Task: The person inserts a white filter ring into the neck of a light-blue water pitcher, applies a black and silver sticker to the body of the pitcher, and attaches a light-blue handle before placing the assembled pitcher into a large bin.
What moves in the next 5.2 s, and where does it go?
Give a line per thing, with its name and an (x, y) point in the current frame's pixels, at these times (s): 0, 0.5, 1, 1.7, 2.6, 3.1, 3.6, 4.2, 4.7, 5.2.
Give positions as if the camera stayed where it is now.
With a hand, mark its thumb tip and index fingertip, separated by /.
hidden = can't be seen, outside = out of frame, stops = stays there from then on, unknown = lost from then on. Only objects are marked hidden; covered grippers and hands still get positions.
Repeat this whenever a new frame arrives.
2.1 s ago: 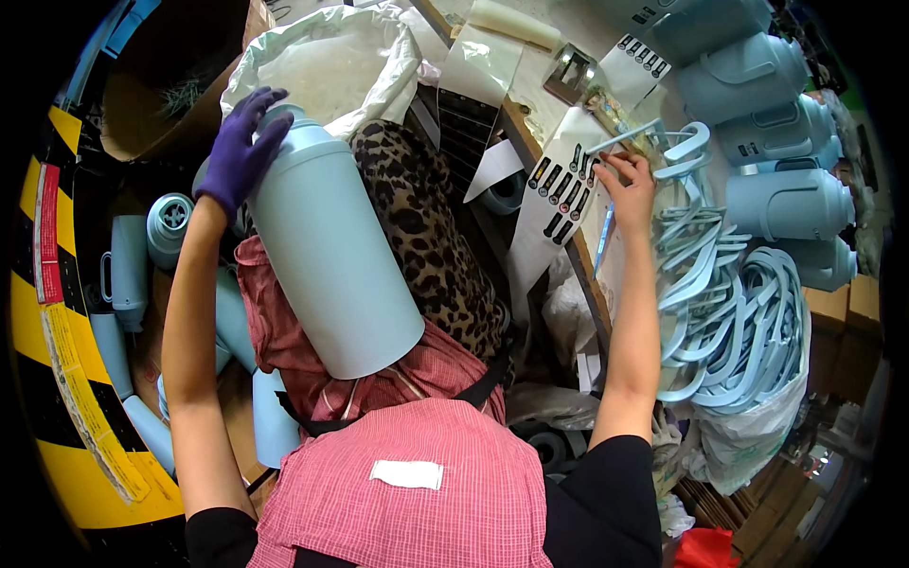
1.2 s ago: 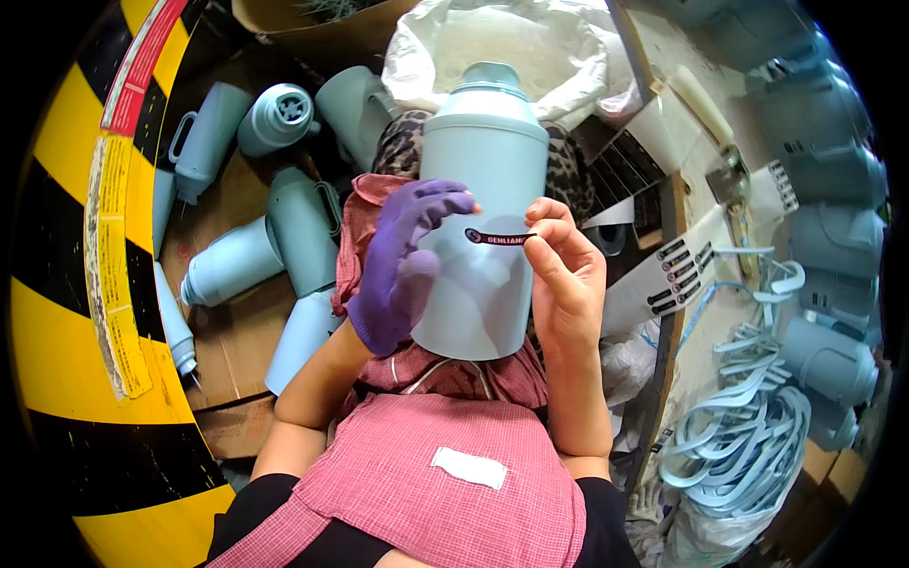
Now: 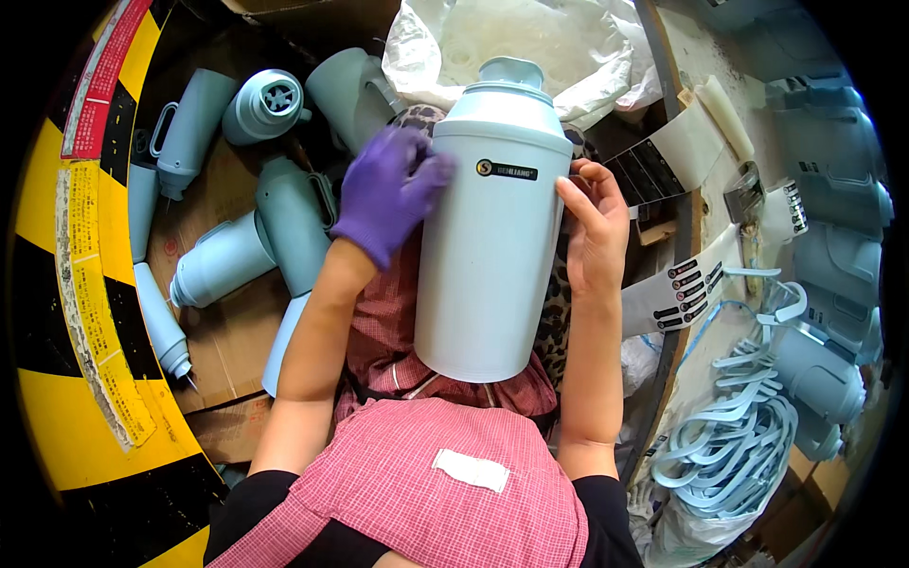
light-blue pitcher: (490, 234) (454, 226) (409, 215) (400, 121) (430, 104) (409, 190) (481, 285) (539, 402) (484, 410) (468, 405)
black and silver strip sticker: (507, 170) (436, 131) (351, 134) (268, 83) (285, 161) (303, 231) (337, 327) hidden hidden hidden
light-blue round base cap: hidden hidden hidden (556, 470) (594, 439) (565, 392) (664, 444) (575, 447) (592, 417) (527, 372)
light-blue arched handle: hidden hidden hidden hidden hidden hidden hidden (688, 437) (805, 434) (673, 142)
left hand: (461, 158)/(425, 139) (423, 52)/(430, 21) (422, 62)/(465, 42) (310, 10)/outside (309, 125)/(304, 100) (288, 230)/(277, 201) (330, 254)/(322, 229) (419, 455)/(526, 315) (398, 458)/(328, 448) (438, 473)/(395, 492)
right hand: (556, 178)/(571, 162) (611, 401)/(601, 394) (484, 427)/(508, 414) (551, 495)/(568, 481) (619, 465)/(632, 420) (548, 434)/(571, 405) (600, 502)/(640, 474) (707, 441)/(712, 419) (756, 480)/(767, 476) (662, 355)/(714, 269)

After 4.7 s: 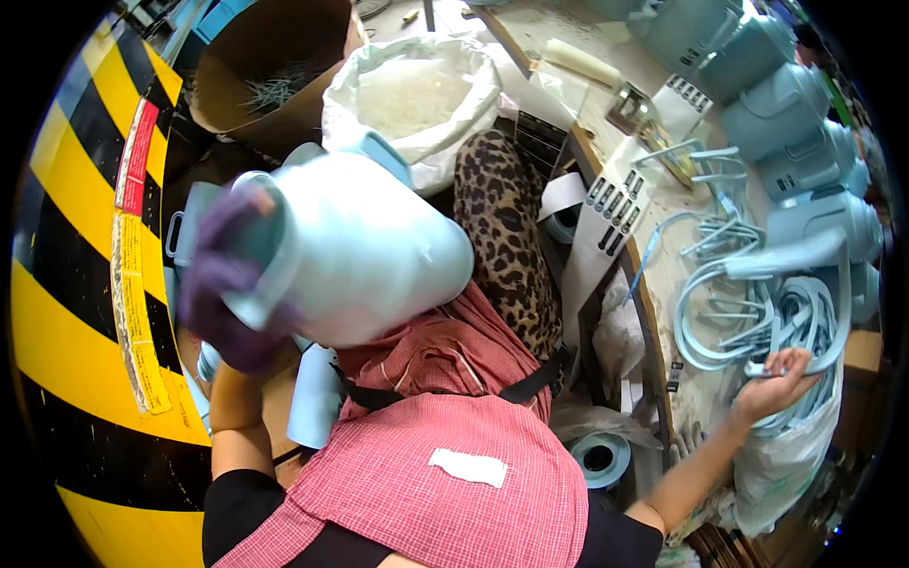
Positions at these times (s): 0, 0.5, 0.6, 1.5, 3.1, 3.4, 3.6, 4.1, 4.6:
light-blue pitcher: (355, 248) (379, 292) (375, 293) (423, 343) hidden hidden hidden hidden hidden
light-blue pitcher: (230, 338) (230, 338) (230, 338) (230, 338) (232, 336) (242, 363) (261, 353) (169, 273) (213, 226)
light-blue round base cap: (460, 256) (412, 253) (404, 253) (349, 251) hidden hidden hidden hidden hidden
light-blue arched handle: (824, 270) (408, 76) (407, 86) (376, 167) hidden hidden hidden hidden hidden
light-blue plastic sprue: hidden hidden hidden hidden hidden hidden hidden (375, 107) (401, 164)
left hand: (304, 288)/(260, 271) (382, 380)/(328, 370) (383, 425)/(322, 379) (350, 288)/(379, 254) (271, 297)/(251, 301) (256, 374)/(238, 384) (286, 411)/(268, 407) (362, 204)/(338, 145) (399, 232)/(440, 141)
right hand: (802, 350)/(815, 343) (499, 192)/(530, 130) (496, 190)/(528, 131) (518, 248)/(539, 178) (686, 13)/(695, 11) (561, 133)/(549, 116) (447, 209)/(429, 196) (390, 158)/(391, 121) (388, 206)/(397, 173)

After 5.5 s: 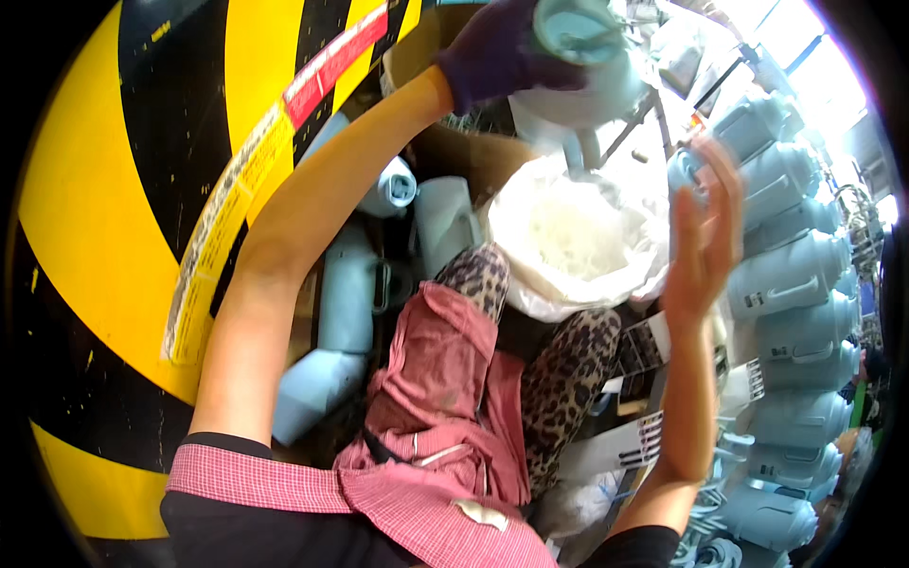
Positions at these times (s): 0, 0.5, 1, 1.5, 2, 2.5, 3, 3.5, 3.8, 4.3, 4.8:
light-blue pitcher: (579, 71) (413, 161) (540, 367) (546, 373) (539, 376) (546, 369) (549, 371) (549, 381) (555, 377) (547, 372) (559, 369)
white filter ring: hidden hidden (596, 257) (552, 403) (533, 416) (554, 386) (557, 378) (557, 385) (561, 393) (556, 388) (568, 377)
left hand: (586, 80)/(583, 11) (325, 231)/(351, 98) (524, 428)/(561, 336) (539, 379)/(563, 374) (531, 415)/(529, 400) (545, 418)/(548, 355) (540, 405)/(548, 361) (532, 429)/(542, 393) (547, 430)/(546, 390) (539, 420)/(541, 373) (548, 418)/(552, 364)
right hand: (682, 181)/(696, 140) (589, 261)/(590, 261) (602, 257)/(605, 255) (633, 404)/(636, 327) (564, 405)/(566, 361) (557, 401)/(569, 375) (562, 394)/(570, 391) (560, 417)/(562, 408) (596, 378)/(593, 354) (573, 386)/(575, 367) (562, 419)/(566, 407)

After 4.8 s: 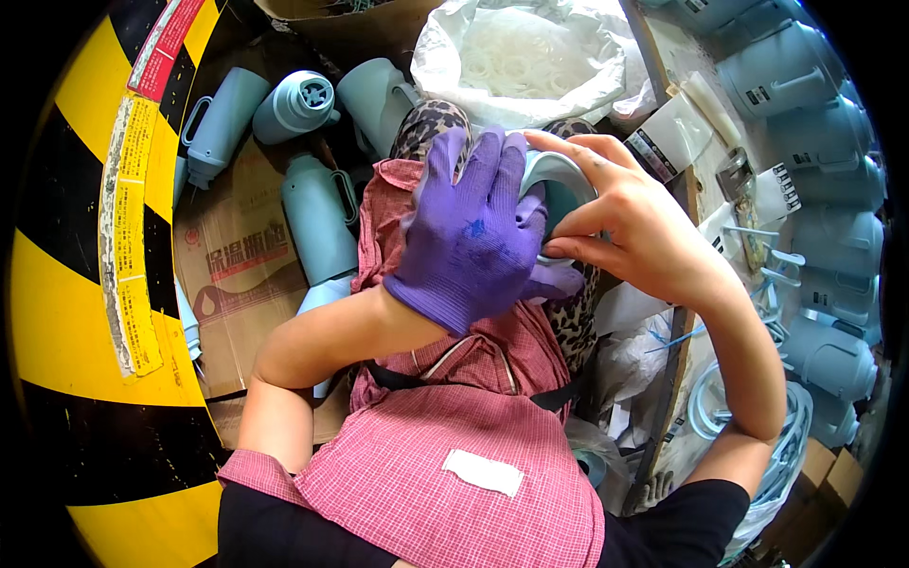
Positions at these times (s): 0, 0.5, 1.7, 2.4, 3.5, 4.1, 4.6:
light-blue pitcher: (547, 199) (536, 214) (537, 216) (511, 209) (512, 195) (505, 201) (496, 209)
white filter ring: (557, 202) (550, 203) (555, 207) (514, 209) hidden hidden hidden
black rectangular label sticker: hidden hidden hidden hidden (627, 249) (516, 303) (513, 310)
left hand: (552, 263)/(528, 191) (523, 241)/(515, 196) (519, 255)/(533, 198) (500, 265)/(521, 216) (467, 269)/(457, 212) (492, 323)/(508, 303) (456, 287)/(458, 235)
right hand: (570, 260)/(569, 242) (560, 232)/(567, 228) (541, 238)/(538, 226) (623, 221)/(608, 205) (650, 229)/(657, 222) (532, 295)/(541, 267) (514, 273)/(524, 234)

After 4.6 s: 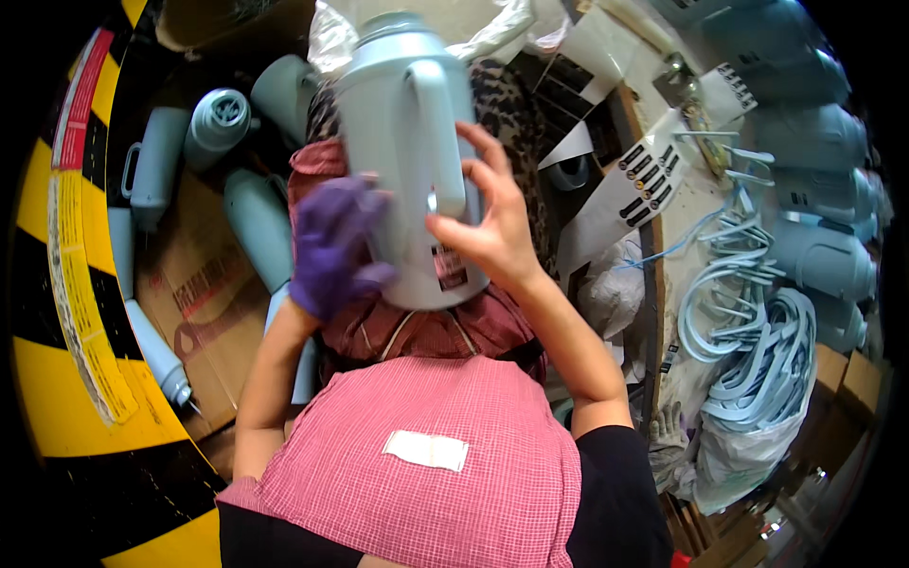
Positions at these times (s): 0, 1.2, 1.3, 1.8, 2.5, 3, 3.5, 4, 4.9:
light-blue pitcher: (412, 168) (430, 173) (430, 169) (422, 180) (422, 180) (423, 182) (427, 183) (398, 186) (397, 151)
black and silver strip sticker: hidden (659, 154) (660, 157) (665, 155) (424, 132) (440, 112) (429, 115) (365, 101) (255, 142)
light-blue round base cap: hidden (580, 421) (580, 421) (580, 421) (580, 421) (580, 421) (580, 421) (580, 421) (632, 405)
left hand: (387, 258)/(373, 204) (416, 26)/(417, 5) (376, 36)/(379, 14) (306, 146)/(307, 120) (405, 156)/(404, 147) (413, 111)/(393, 115) (384, 114)/(363, 122) (335, 51)/(340, 23) (279, 124)/(282, 91)
right hand: (439, 228)/(442, 185) (662, 152)/(670, 144) (664, 150)/(670, 144) (672, 144)/(674, 141) (448, 124)/(454, 119) (454, 110)/(460, 112) (459, 114)/(477, 100) (593, 320)/(587, 317) (657, 390)/(663, 373)

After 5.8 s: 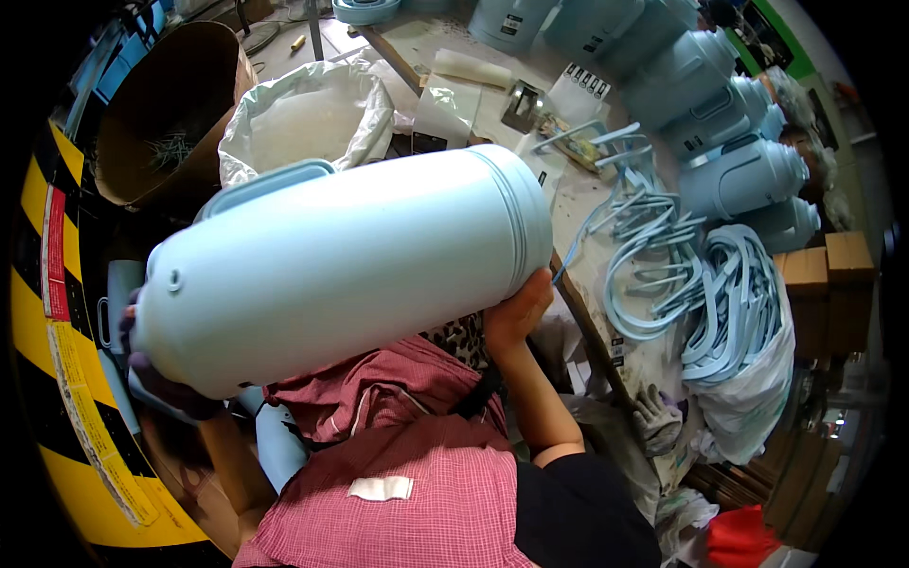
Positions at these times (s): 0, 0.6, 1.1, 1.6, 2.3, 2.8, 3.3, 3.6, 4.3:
light-blue pitcher: (341, 270) (381, 287) (392, 320) (280, 299) (323, 354) (312, 355) (370, 386) (383, 378) (334, 368)
black and silver strip sticker: (244, 385) (270, 338) (287, 354) (250, 363) hidden hidden hidden hidden hidden
light-blue round base cap: (520, 213) (532, 285) (537, 311) (406, 321) (377, 286) (356, 280) hidden hidden hidden
light-blue arched handle: hidden hidden hidden (626, 287) (646, 111) (308, 122) (263, 224) (278, 229) (246, 164)
left hand: (174, 340)/(146, 300) (210, 297)/(222, 273) (220, 304)/(235, 283) (148, 286)/(144, 240) (366, 446)/(266, 415) (359, 431)/(226, 372) (281, 329)/(295, 276) (289, 332)/(304, 290) (223, 378)/(231, 333)
right hand: (561, 279)/(540, 217) (614, 248)/(546, 149) (627, 309)/(581, 180) (645, 265)/(629, 246) (655, 220)/(699, 189) (438, 219)/(449, 150) (434, 246)/(434, 180) (427, 266)/(427, 198) (402, 235)/(379, 146)

